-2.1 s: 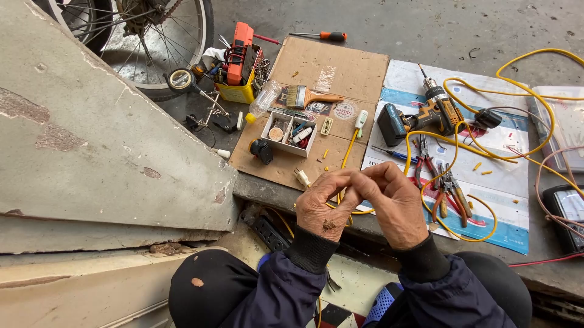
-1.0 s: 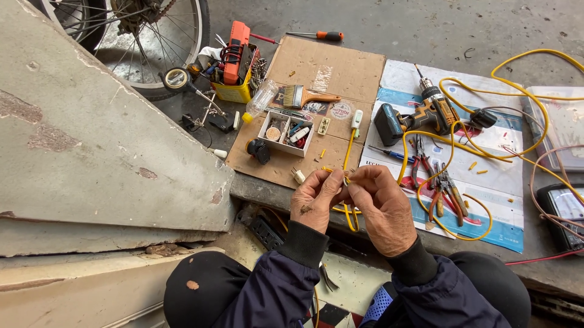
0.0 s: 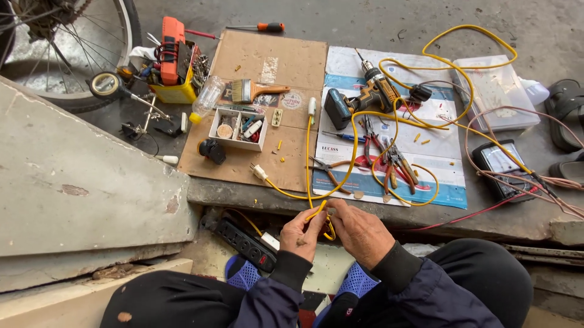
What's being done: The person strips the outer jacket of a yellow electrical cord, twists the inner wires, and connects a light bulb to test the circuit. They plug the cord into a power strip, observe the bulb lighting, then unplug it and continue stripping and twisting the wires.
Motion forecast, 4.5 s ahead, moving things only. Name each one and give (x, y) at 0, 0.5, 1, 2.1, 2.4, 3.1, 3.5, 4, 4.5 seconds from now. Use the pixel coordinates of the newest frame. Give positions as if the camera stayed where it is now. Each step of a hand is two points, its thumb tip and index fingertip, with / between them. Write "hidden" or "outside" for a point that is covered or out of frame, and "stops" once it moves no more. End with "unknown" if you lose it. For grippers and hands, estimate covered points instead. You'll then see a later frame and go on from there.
short yellow cord with white connector: (309, 196) (309, 195) (300, 204) (309, 227) (325, 220) (264, 204) (264, 218) (270, 223) (269, 222)
orange-handled wire cutters: (397, 164) (397, 164) (397, 164) (397, 164) (397, 164) (449, 163) (363, 189) (346, 212) (350, 215)
left hand: (323, 216)/(324, 208) (323, 208)/(324, 211) (330, 211)/(330, 212) (284, 188)/(291, 186) (314, 193)/(315, 194) (329, 198)/(325, 199) (340, 212)/(336, 210) (327, 211)/(329, 206) (328, 210)/(329, 201)
right hand: (334, 221)/(331, 204) (338, 217)/(335, 218) (332, 198)/(336, 219) (323, 239)/(324, 245) (417, 171)/(420, 166) (459, 159)/(443, 149) (347, 198)/(349, 193) (334, 216)/(337, 208) (347, 220)/(347, 192)

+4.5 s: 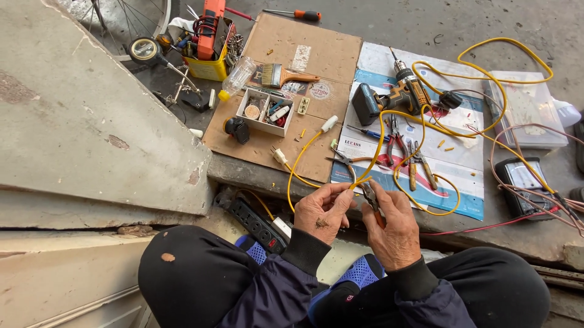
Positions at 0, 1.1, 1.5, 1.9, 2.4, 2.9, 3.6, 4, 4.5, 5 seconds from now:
short yellow cord with white connector: (290, 200) (304, 189) (304, 191) (303, 195) (305, 201) (310, 201) (510, 105) (445, 174) (406, 195) (413, 147)
long yellow cord with plug and black lamp socket: (433, 126) (433, 126) (433, 126) (433, 126) (433, 126) (433, 126) (433, 126) (433, 124) (393, 151) (419, 163)
orange-handled wire cutters: (373, 202) (373, 205) (373, 206) (368, 204) (371, 203) (421, 169) (427, 168) stops
left hand: (351, 196)/(352, 188) (347, 194)/(351, 195) (350, 196)/(353, 196) (352, 197)/(354, 198) (356, 195)/(359, 197) (351, 207)/(357, 203) (282, 169)/(282, 173) (302, 182)/(299, 183) (327, 178)/(321, 171) (396, 114)/(398, 116)
right hand: (366, 209)/(371, 181) (372, 206)/(366, 179) (374, 206)/(365, 177) (367, 203)/(365, 185) (362, 198)/(372, 200) (414, 171)/(431, 159) (527, 89)/(513, 74) (377, 184)/(376, 176) (368, 195)/(366, 190) (393, 157)/(411, 134)

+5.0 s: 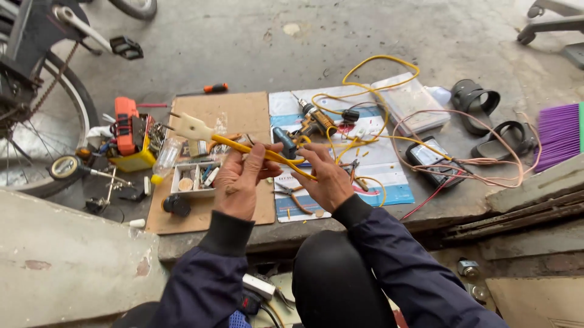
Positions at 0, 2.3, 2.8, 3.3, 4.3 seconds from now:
short yellow cord with white connector: (297, 164) (194, 138) (205, 142) (244, 157) (227, 195)
long yellow cord with plug and black lamp socket: (315, 173) (388, 173) (364, 181) (310, 215) (353, 203)
left hand: (260, 147)/(266, 147) (54, 118)/(64, 114) (114, 129)/(120, 128) (198, 129)/(205, 131) (316, 153)/(309, 155)

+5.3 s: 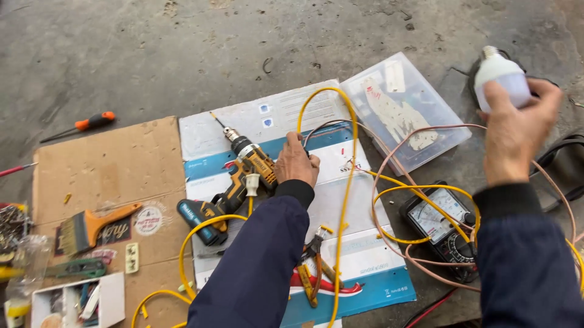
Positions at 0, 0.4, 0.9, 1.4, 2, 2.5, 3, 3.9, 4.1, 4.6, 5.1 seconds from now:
long yellow cord with plug and black lamp socket: (342, 228) (348, 316) outside outside outside outside outside outside outside outside (306, 327)
white light bulb: (500, 80) (374, 299) outside outside outside outside outside outside outside outside (345, 232)
left hand: (308, 158)/(299, 139) (276, 195)/(285, 189) outside outside outside outside outside outside outside outside (248, 280)/(246, 283)
right hand: (493, 86)/(525, 81) outside/(408, 287) outside outside outside outside outside outside outside outside (320, 240)/(340, 221)

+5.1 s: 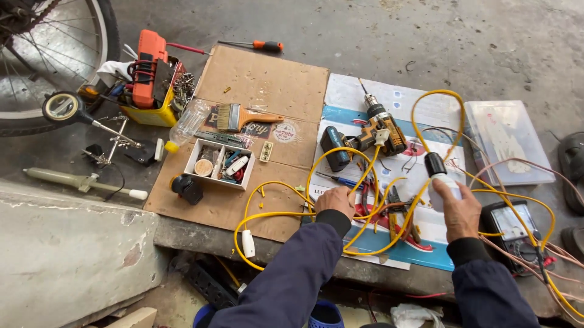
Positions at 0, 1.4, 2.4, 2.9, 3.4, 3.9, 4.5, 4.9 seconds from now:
long yellow cord with plug and black lamp socket: (388, 244) (314, 296) (341, 318) (373, 306) (365, 306) (337, 317) (313, 318) outside
black power strip: (212, 288) (215, 292) outside outside outside (209, 314) outside outside
left hand: (352, 196)/(346, 199) (224, 275)/(210, 283) (239, 306)/(203, 282) (247, 322)/(220, 293) (249, 323)/(226, 294) (217, 281)/(194, 280) (194, 271)/(193, 258) (242, 265)/(257, 241)
right hand: (436, 182)/(447, 181) (276, 308)/(279, 273) (234, 327)/(234, 321) outside outside (243, 314)/(242, 289) (280, 239)/(278, 210) (256, 275)/(260, 226)

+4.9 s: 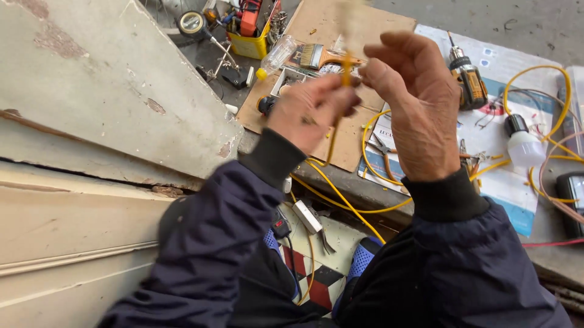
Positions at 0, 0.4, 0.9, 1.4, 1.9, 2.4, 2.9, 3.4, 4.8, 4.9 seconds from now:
short yellow cord with white connector: (333, 187) (349, 196) (472, 125) (562, 52) (467, 97) (436, 133) (444, 145) stops
long yellow cord with plug and black lamp socket: (383, 210) (433, 215) (409, 211) (410, 207) (412, 203) (389, 192) (368, 210) (392, 253) (407, 288) (408, 284)
left hand: (348, 96)/(359, 86) outside (309, 40)/(307, 32) (333, 67)/(334, 51) (352, 90)/(353, 67) (310, 63)/(311, 48) (327, 84)/(328, 69) (339, 138)/(340, 127) (330, 157)/(329, 154) (335, 159)/(335, 155)
right hand: (375, 75)/(384, 40) (330, 174)/(334, 142) (436, 115)/(418, 121) (573, 18)/(546, 22) (483, 54)/(472, 46) (480, 108)/(498, 126) (339, 137)/(332, 156) (367, 178)/(367, 202) (405, 214)/(407, 203) (389, 200)/(394, 193)

